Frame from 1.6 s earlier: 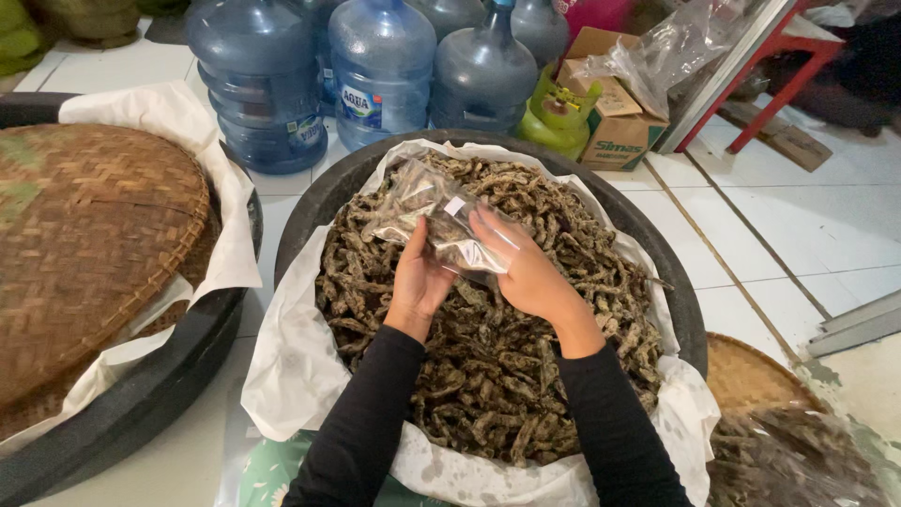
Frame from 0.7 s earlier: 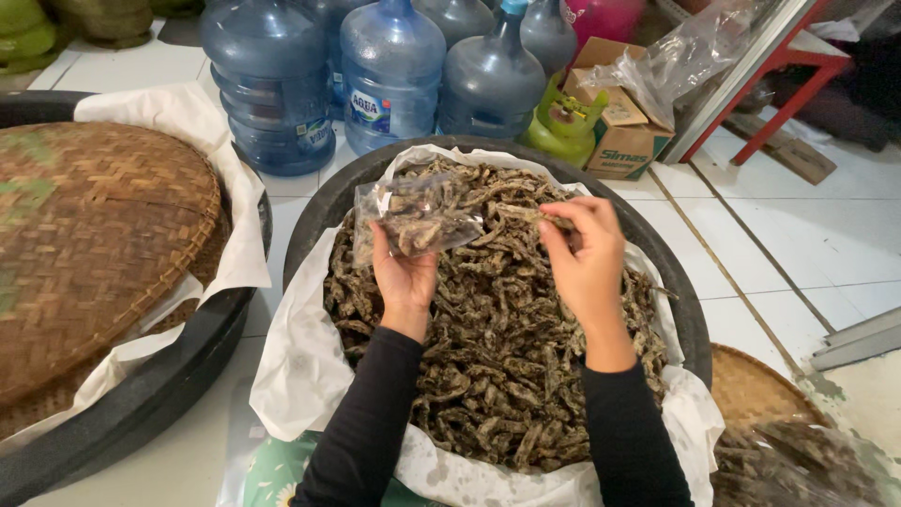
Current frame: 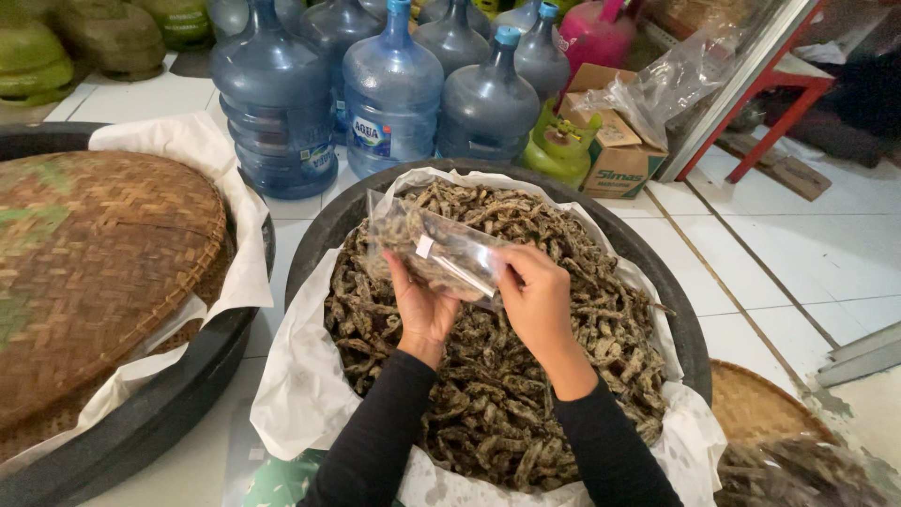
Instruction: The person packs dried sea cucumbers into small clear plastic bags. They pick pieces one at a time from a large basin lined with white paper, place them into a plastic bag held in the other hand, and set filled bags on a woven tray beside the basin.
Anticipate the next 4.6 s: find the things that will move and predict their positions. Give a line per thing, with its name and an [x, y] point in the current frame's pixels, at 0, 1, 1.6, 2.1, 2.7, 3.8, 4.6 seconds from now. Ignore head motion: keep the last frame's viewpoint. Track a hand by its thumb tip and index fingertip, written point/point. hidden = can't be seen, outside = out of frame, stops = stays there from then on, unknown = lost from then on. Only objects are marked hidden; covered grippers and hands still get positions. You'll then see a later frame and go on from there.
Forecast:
clear plastic bag of dried sea cucumbers: [434, 249] [430, 247] [454, 254] [413, 245] [447, 258] [566, 290] [812, 443]
dried sea cucumber piece: hidden hidden hidden [474, 284] [527, 271] hidden hidden
left hand: [391, 253]/[429, 231] [398, 247]/[420, 236] [429, 250]/[452, 243] [383, 249]/[409, 234] [423, 253]/[447, 247] [554, 323]/[574, 318] [545, 344]/[545, 336]
right hand: [495, 263]/[492, 250] [499, 312]/[506, 299] [511, 281]/[510, 271] [494, 309]/[480, 285] [533, 273]/[537, 264] [577, 358]/[607, 292] [783, 424]/[796, 430]

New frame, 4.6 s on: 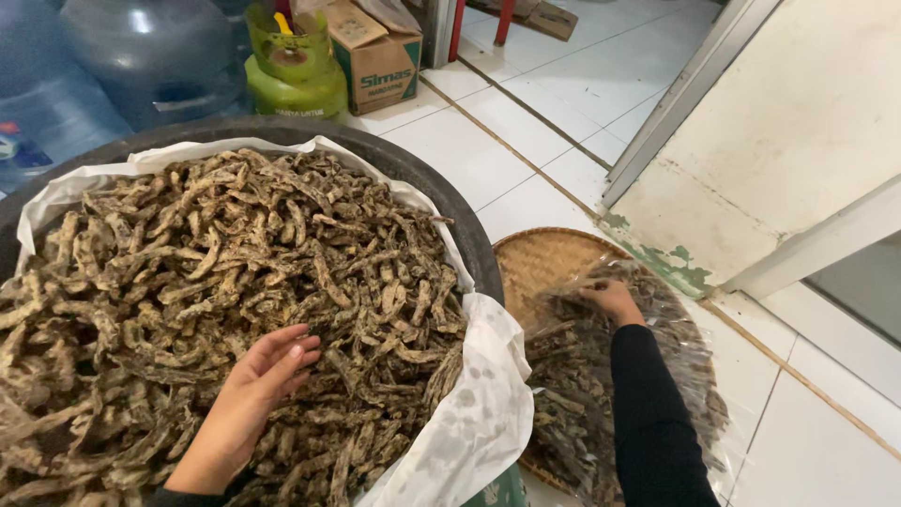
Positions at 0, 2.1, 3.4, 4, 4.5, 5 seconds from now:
clear plastic bag with white sticker: hidden hidden outside [103, 209] [208, 263] outside
right hand: [567, 282]/[580, 279] [219, 350]/[207, 322] [223, 351]/[211, 326] [268, 302]/[266, 274] [257, 318]/[251, 290] [250, 324]/[244, 300]

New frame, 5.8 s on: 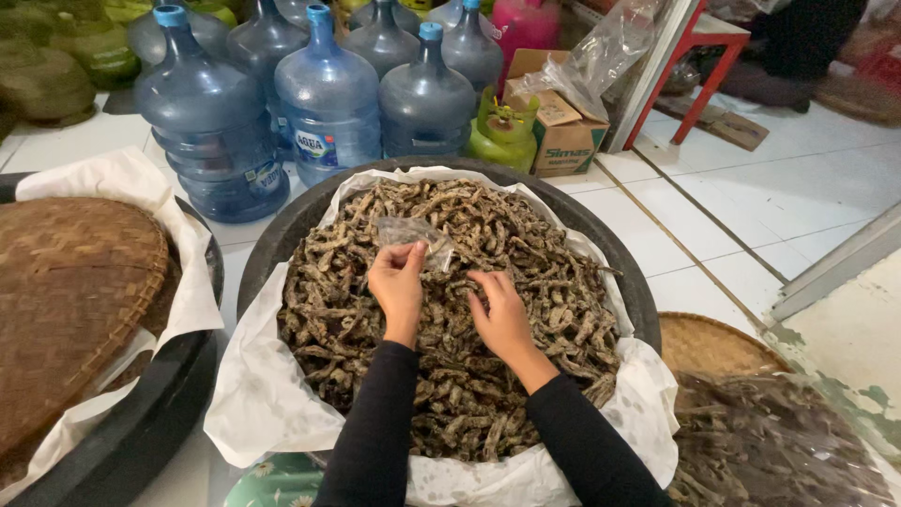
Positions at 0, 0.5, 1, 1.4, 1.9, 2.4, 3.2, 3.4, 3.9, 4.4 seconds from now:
clear plastic bag with white sticker: [415, 242] [416, 245] [442, 260] [430, 237] [485, 239] [501, 232] [504, 278] [467, 279] [445, 265] [378, 273]
left hand: [419, 243]/[416, 249] [446, 252]/[432, 268] [463, 261]/[441, 265] [449, 269]/[432, 220] [489, 287]/[495, 237] [497, 273]/[435, 229] [495, 287]/[485, 251] [455, 268]/[438, 231] [460, 265]/[431, 230] [323, 257]/[344, 250]
right hand: [470, 294]/[469, 274] [459, 301]/[451, 272] [464, 302]/[465, 267] [465, 297]/[470, 259] [496, 280]/[499, 243] [494, 274]/[511, 228] [478, 287]/[494, 244] [450, 308]/[454, 263] [448, 307]/[450, 266] [478, 285]/[481, 262]

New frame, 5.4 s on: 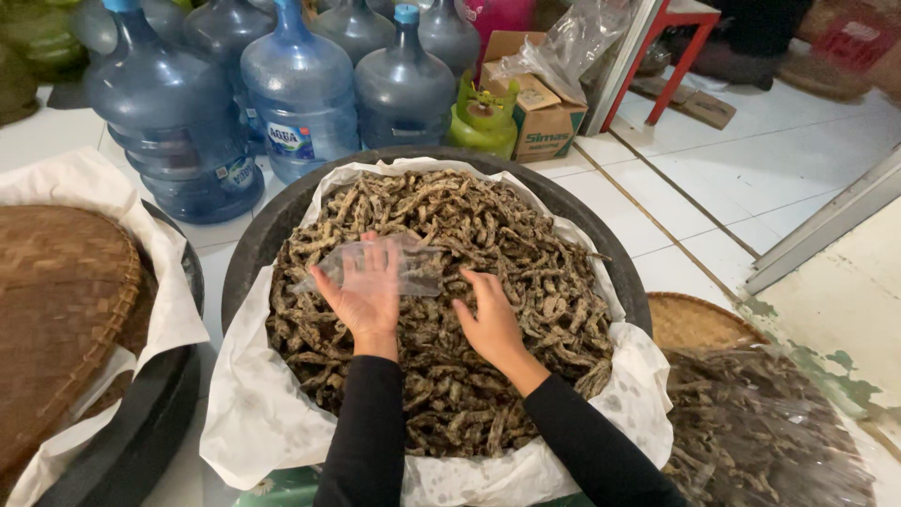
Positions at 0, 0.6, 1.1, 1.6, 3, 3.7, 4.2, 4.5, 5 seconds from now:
clear plastic bag with white sticker: [374, 268] [407, 277] [414, 283] [379, 293] [388, 263] [413, 271] [417, 275] [413, 269] [445, 265]
small bunch of dried sea cucumbers: hidden hidden hidden hidden hidden hidden [434, 195] [481, 179] [517, 179]
left hand: [314, 272]/[350, 244] [351, 264]/[392, 236] [364, 264]/[414, 242] [304, 285]/[359, 233] [322, 255]/[364, 227] [345, 252]/[394, 245] [342, 258]/[399, 251] [334, 263]/[403, 256] [371, 268]/[439, 256]
right hand: [455, 300]/[462, 270] [462, 294]/[469, 264] [456, 302]/[458, 270] [402, 430]/[400, 419] [439, 214]/[439, 165] [415, 198]/[445, 142] [446, 205]/[445, 186] [483, 195]/[485, 170] [522, 195]/[524, 169]

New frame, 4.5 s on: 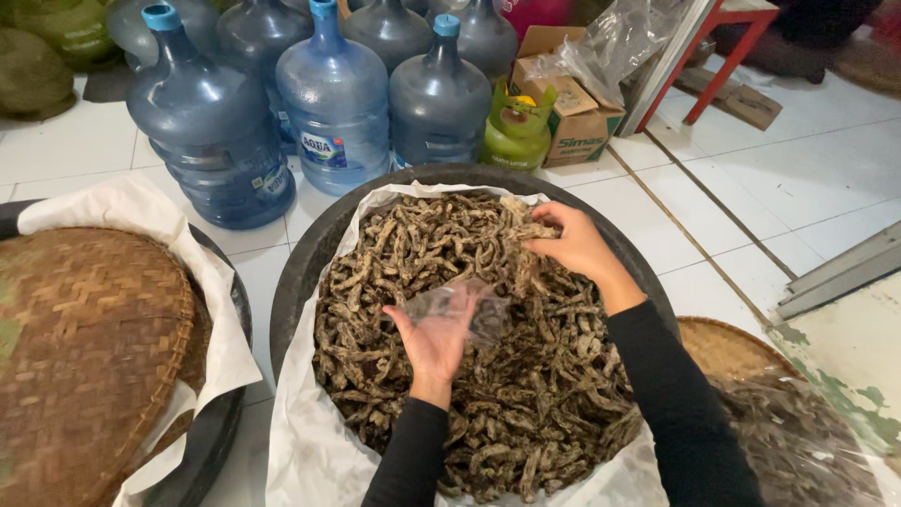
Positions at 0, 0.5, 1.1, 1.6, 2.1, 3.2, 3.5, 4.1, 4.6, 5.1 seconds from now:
clear plastic bag with white sticker: [453, 313] [486, 313] [481, 309] [481, 311] [477, 313] [477, 312] [472, 309] [471, 307] [477, 302] [474, 310]
small bunch of dried sea cucumbers: [527, 230] [566, 240] [537, 264] [572, 224] [519, 249] [525, 293] [520, 299] [491, 300] [522, 290] [510, 315]
left hand: [380, 312]/[442, 294] [415, 318]/[479, 300] [410, 323]/[470, 301] [410, 324]/[470, 299] [419, 318]/[478, 300] [430, 317]/[471, 304] [441, 315]/[482, 293] [441, 305]/[473, 284] [471, 316]/[479, 290] [498, 326]/[484, 300]
right hand: [528, 246]/[531, 220] [571, 258]/[575, 230] [548, 280]/[541, 247] [562, 227]/[583, 203] [511, 242]/[521, 229] [536, 235]/[537, 236] [522, 242]/[524, 243] [494, 277]/[486, 266] [530, 291]/[526, 279] [528, 327]/[527, 316]

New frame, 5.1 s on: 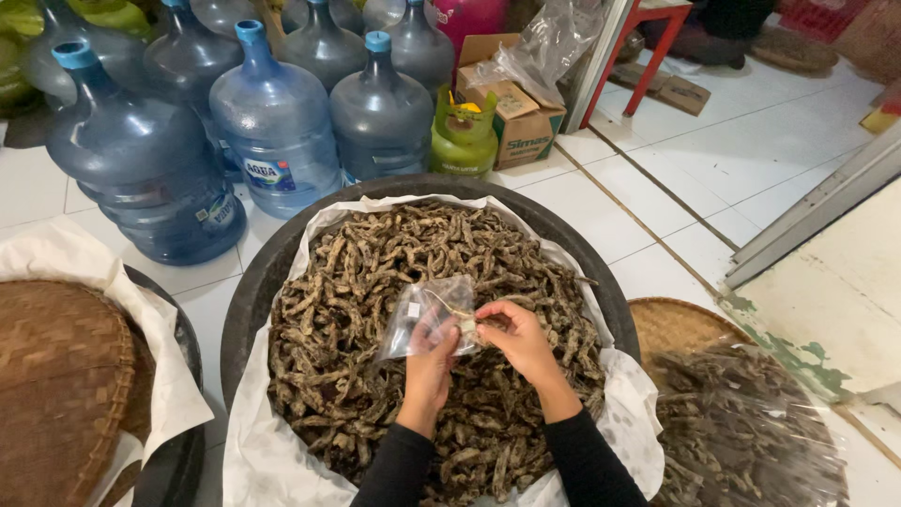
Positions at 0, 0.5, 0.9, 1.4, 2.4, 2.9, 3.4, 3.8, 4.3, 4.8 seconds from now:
clear plastic bag with white sticker: [428, 318] [407, 315] [397, 319] [404, 333] [411, 301] [419, 321] [428, 326] [416, 320] [424, 326] [426, 332]
small bunch of dried sea cucumbers: [462, 318] [446, 319] [449, 313] [442, 331] hidden hidden hidden hidden hidden hidden
left hand: [452, 331]/[438, 306] [444, 323]/[455, 311] [451, 334]/[470, 324] [466, 351]/[484, 345] [372, 336]/[415, 293] [368, 321]/[376, 292] [384, 328]/[405, 301] [371, 317]/[405, 295] [343, 322]/[363, 297] [371, 314]/[393, 298]
right hand: [480, 328]/[478, 317] [473, 334]/[461, 317] [475, 329]/[467, 313] [471, 339]/[455, 326] [456, 364]/[464, 299] [441, 367]/[439, 342] [463, 368]/[429, 338] [435, 375]/[403, 354] [432, 362]/[408, 359] [443, 370]/[399, 352]

